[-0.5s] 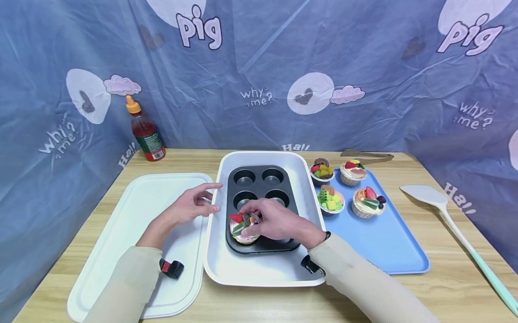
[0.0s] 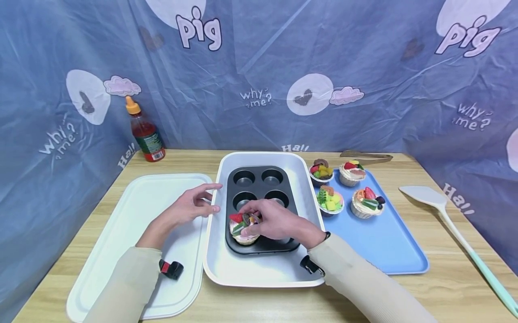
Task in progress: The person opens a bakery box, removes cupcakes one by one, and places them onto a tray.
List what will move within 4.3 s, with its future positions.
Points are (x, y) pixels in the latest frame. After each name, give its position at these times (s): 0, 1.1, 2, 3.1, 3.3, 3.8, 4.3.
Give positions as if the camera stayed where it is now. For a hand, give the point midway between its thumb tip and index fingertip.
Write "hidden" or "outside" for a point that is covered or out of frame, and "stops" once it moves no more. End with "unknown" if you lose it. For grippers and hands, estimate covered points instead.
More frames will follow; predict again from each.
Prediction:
cupcake with strawberry and green topping: (244, 228) (246, 223) (251, 215) (343, 215) (348, 222) (348, 234) (345, 238)
right hand: (243, 228) (244, 220) (251, 211) (350, 211) (353, 218) (352, 231) (347, 234)

